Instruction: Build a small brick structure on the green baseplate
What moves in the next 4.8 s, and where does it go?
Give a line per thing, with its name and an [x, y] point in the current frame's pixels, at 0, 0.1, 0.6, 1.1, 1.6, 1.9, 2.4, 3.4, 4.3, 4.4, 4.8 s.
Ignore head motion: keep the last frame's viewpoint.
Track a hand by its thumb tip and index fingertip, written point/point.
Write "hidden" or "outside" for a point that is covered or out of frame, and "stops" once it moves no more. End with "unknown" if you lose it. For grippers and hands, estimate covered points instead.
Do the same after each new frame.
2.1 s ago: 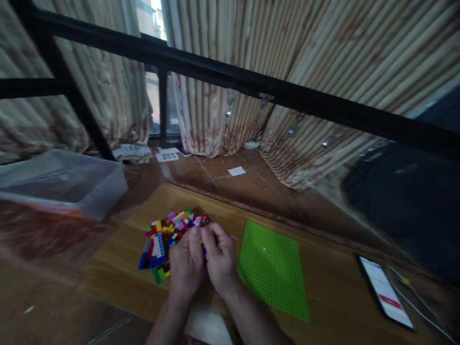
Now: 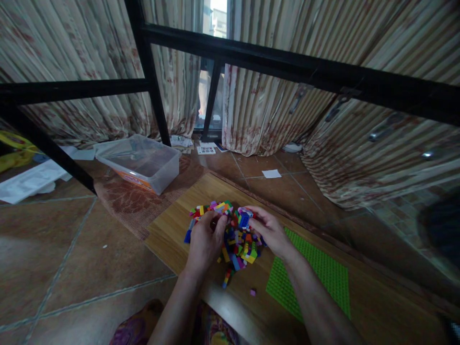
bunch of multicolored toy bricks: [231, 232] [233, 232] [230, 229] [226, 226] [227, 229] [227, 228] [226, 228] [229, 230] [223, 223] [225, 224] [229, 227]
left hand: [227, 217]/[226, 221] [228, 216]/[230, 218] [224, 212]/[231, 207] [220, 207]/[227, 202] [222, 214]/[232, 211] unknown
right hand: [248, 220]/[243, 209] [250, 220]/[242, 209] [241, 214]/[230, 208] [228, 215]/[221, 214] [242, 213]/[226, 219] [244, 216]/[232, 212] [238, 218]/[229, 215] [241, 218]/[241, 212] [226, 221]/[228, 217] [227, 220]/[228, 218] [243, 221]/[241, 219]

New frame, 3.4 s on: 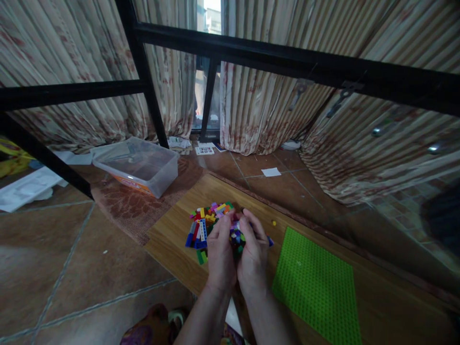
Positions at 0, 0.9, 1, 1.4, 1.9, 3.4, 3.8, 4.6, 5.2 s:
bunch of multicolored toy bricks: [231, 233] [224, 227] [227, 227] [231, 230] [230, 230] [234, 241] [235, 242] [233, 241] [230, 234]
left hand: [228, 218]/[234, 212] [226, 222]/[230, 211] [227, 221]/[232, 210] [233, 226]/[239, 216] unknown
right hand: [243, 220]/[243, 214] [228, 225]/[229, 220] [228, 223]/[229, 221] [245, 224]/[243, 222] [246, 212]/[243, 213] [274, 279]/[274, 256] [264, 270]/[263, 254] [257, 261]/[253, 239] [269, 237]/[250, 233]

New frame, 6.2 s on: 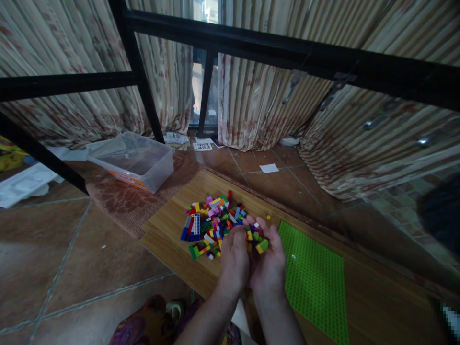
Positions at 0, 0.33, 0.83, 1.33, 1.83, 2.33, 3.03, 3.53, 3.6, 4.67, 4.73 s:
bunch of multicolored toy bricks: [220, 228] [218, 227] [214, 228] [225, 231] [223, 231] [226, 232] [224, 233] [219, 231] [220, 229] [233, 231] [233, 231]
left hand: [241, 229]/[253, 229] [254, 236]/[261, 225] [258, 235]/[267, 222] [199, 220]/[197, 211] [193, 225]/[195, 217] [181, 225]/[186, 218] [190, 223]/[188, 216] [212, 204]/[217, 206] [213, 203]/[218, 209] [231, 210]/[239, 229] [230, 209]/[240, 227]
right hand: [272, 226]/[258, 221] [260, 225]/[257, 222] [263, 229]/[260, 223] [265, 222]/[262, 222] [254, 231]/[249, 225] [268, 215]/[257, 210] [221, 213]/[215, 200] [228, 228]/[218, 208] [228, 225]/[223, 204] [247, 211]/[239, 215] [246, 211]/[239, 214]

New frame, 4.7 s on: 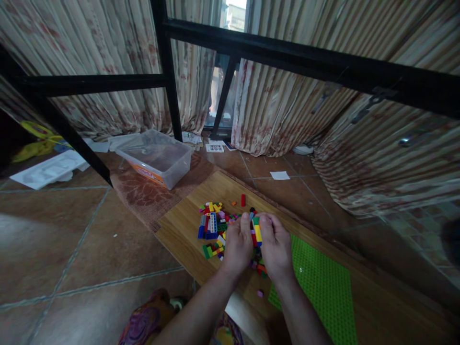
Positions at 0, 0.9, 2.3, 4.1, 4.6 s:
bunch of multicolored toy bricks: [249, 234] [252, 234] [259, 234] [247, 228] [226, 227]
left hand: [248, 212]/[255, 232] [245, 215]/[256, 233] [254, 220]/[249, 214] [245, 215]/[257, 213] [253, 219]/[259, 219]
right hand: [264, 216]/[255, 218] [270, 220]/[255, 222] [285, 223]/[272, 222] [270, 217]/[262, 211] [260, 216]/[253, 216]

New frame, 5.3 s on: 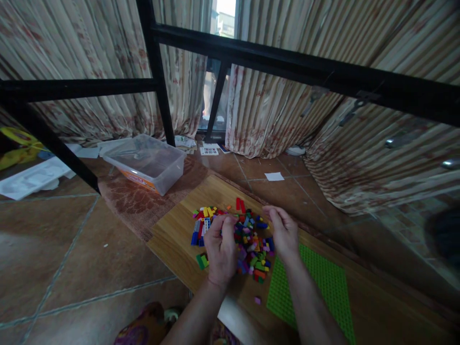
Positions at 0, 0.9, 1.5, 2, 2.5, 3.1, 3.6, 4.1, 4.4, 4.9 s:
bunch of multicolored toy bricks: [240, 238] [234, 242] [234, 242] [234, 242] [234, 242] [237, 242] [271, 250] [257, 258] [259, 264] [249, 253]
green studded baseplate: [310, 290] [310, 290] [329, 306] [366, 333] [361, 328] [349, 317] stops
left hand: [228, 218]/[238, 222] [213, 295]/[215, 288] [218, 292]/[218, 286] [219, 329]/[220, 320] [198, 287]/[193, 273] [208, 223]/[204, 223] [283, 248]/[271, 245] [319, 294]/[307, 283] [329, 310]/[310, 295] [314, 299]/[301, 287]
right hand: [271, 208]/[263, 208] [272, 203]/[259, 201] [302, 256]/[294, 242] [329, 299]/[327, 278] [327, 300]/[327, 280] [327, 303]/[327, 281] [354, 298]/[342, 271] [338, 286]/[328, 283] [345, 309]/[334, 291] [326, 285]/[313, 276]

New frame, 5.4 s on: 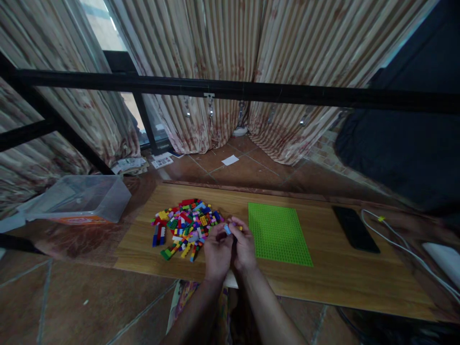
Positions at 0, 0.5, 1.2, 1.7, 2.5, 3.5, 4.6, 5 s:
bunch of multicolored toy bricks: [193, 228] [192, 228] [187, 226] [183, 226] [177, 224] [184, 226] [182, 230] [177, 225]
left hand: [232, 233]/[229, 225] [222, 239]/[226, 230] [185, 266]/[187, 256] [184, 256]/[188, 251] [196, 228]/[201, 234] [215, 237]/[219, 236] [198, 245]/[204, 248] [187, 222]/[188, 235]
right hand: [232, 225]/[235, 220] [235, 220]/[230, 217] [207, 219]/[208, 212] [197, 217]/[196, 214] [198, 227]/[199, 221] [216, 230]/[215, 228] [205, 229]/[199, 232] [202, 210]/[202, 209]

